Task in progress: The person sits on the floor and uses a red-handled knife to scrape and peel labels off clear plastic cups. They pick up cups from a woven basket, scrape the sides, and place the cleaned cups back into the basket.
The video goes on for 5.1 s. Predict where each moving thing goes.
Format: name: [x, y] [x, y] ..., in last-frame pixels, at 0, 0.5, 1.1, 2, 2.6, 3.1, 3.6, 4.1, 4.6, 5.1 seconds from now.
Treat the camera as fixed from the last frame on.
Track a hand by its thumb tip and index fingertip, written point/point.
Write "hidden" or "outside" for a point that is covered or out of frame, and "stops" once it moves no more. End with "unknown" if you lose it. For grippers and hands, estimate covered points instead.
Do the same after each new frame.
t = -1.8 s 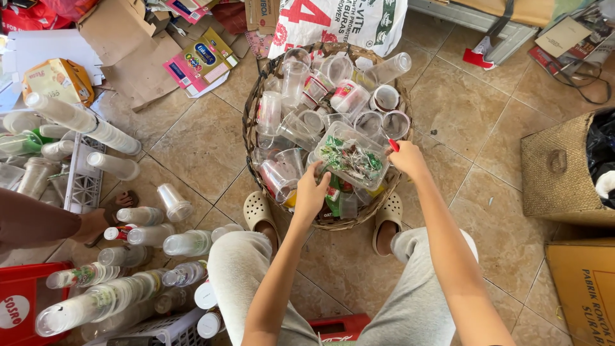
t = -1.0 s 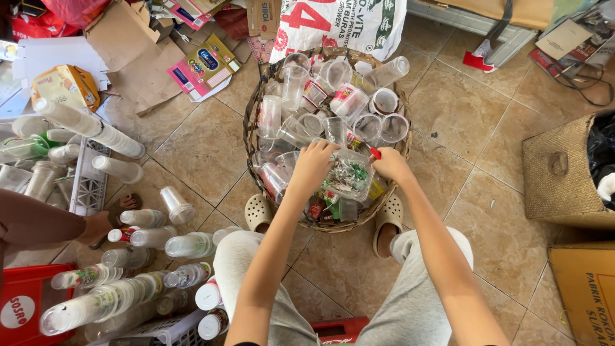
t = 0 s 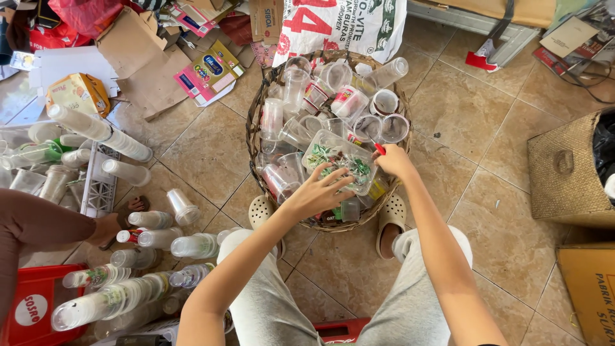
red-handled knife: [379, 149] [375, 152] [370, 153] [364, 160] [393, 159] [397, 157] [366, 179] [359, 197] [351, 201] [351, 200]
clear rectangular tub of label scraps: [340, 162] [342, 170] [341, 176] [332, 186] [358, 181] [359, 177] [342, 206] [342, 223] [337, 225] [335, 224]
clear plastic cup: [291, 170] [291, 170] [291, 170] [291, 170] [279, 174] [275, 186] [275, 186] [275, 186] [283, 190] [287, 176]
left hand: [338, 200]/[348, 190] [342, 164]/[344, 167] [341, 195]/[353, 172] [348, 207]/[364, 186] [278, 173]/[274, 166] [285, 224]/[297, 198] [304, 228]/[307, 217] [298, 230]/[283, 216] [281, 198]/[282, 197] [285, 177]/[284, 170]
right hand: [372, 164]/[371, 158] [372, 167]/[371, 160] [370, 167]/[367, 161] [368, 171]/[364, 167] [393, 170]/[390, 165] [393, 169]/[392, 164] [371, 188]/[368, 187] [365, 204]/[366, 204] [358, 210]/[359, 207] [357, 207]/[357, 201]

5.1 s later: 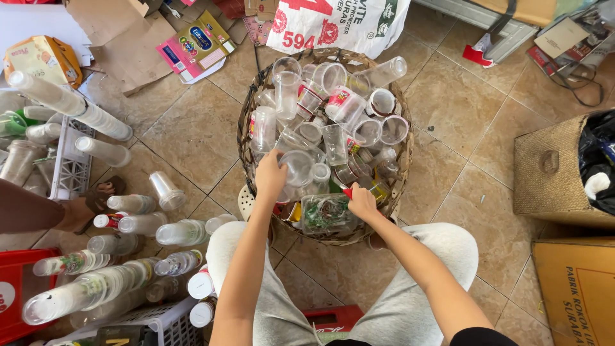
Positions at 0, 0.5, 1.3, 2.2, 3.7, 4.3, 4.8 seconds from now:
red-handled knife: [348, 192] [352, 193] [357, 176] [384, 190] [383, 185] [378, 187] [371, 189]
clear plastic cup: [296, 168] [303, 164] [307, 171] [342, 209] [348, 194] [339, 192] [333, 191]
left hand: [283, 166]/[282, 158] [292, 164]/[293, 156] [299, 165]/[301, 156] [326, 184]/[329, 171] [335, 189]/[331, 177] [332, 188]/[328, 177] [334, 189]/[333, 180]
right hand: [354, 199]/[353, 194] [358, 198]/[356, 192] [350, 191]/[357, 179] [357, 186]/[362, 182] [367, 181]/[367, 182] [360, 184]/[362, 183] [356, 185]/[355, 187]

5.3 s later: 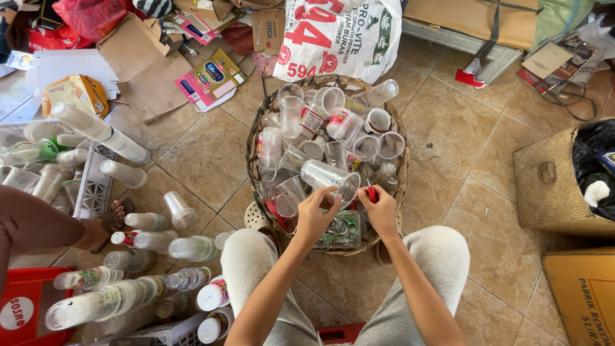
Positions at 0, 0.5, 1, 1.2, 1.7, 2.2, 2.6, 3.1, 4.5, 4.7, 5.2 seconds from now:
red-handled knife: [372, 195] [371, 197] [370, 198] [369, 199] [365, 200] [372, 200] [364, 204] [365, 202] [369, 202] [368, 205] [352, 228]
clear plastic cup: [331, 182] [332, 184] [325, 188] [321, 186] [319, 184] [332, 179] [319, 180] [320, 183] [316, 187] [308, 181] [313, 188]
left hand: [339, 196]/[338, 187] [341, 197]/[340, 195] [327, 194]/[330, 186] [316, 188]/[317, 180] [304, 182]/[303, 173] [314, 183]/[300, 171] [312, 182]/[330, 176] [330, 198]/[319, 171] [299, 181]/[317, 175] [289, 173]/[306, 171] [294, 188]/[314, 171]
right hand: [358, 193]/[360, 195] [358, 198]/[359, 199] [352, 199]/[352, 196] [352, 197]/[352, 207] [346, 197]/[345, 200] [349, 199]/[354, 197] [341, 206]/[344, 201] [343, 204]/[347, 198] [344, 210]/[355, 204] [345, 213]/[352, 207] [344, 244]/[335, 223]

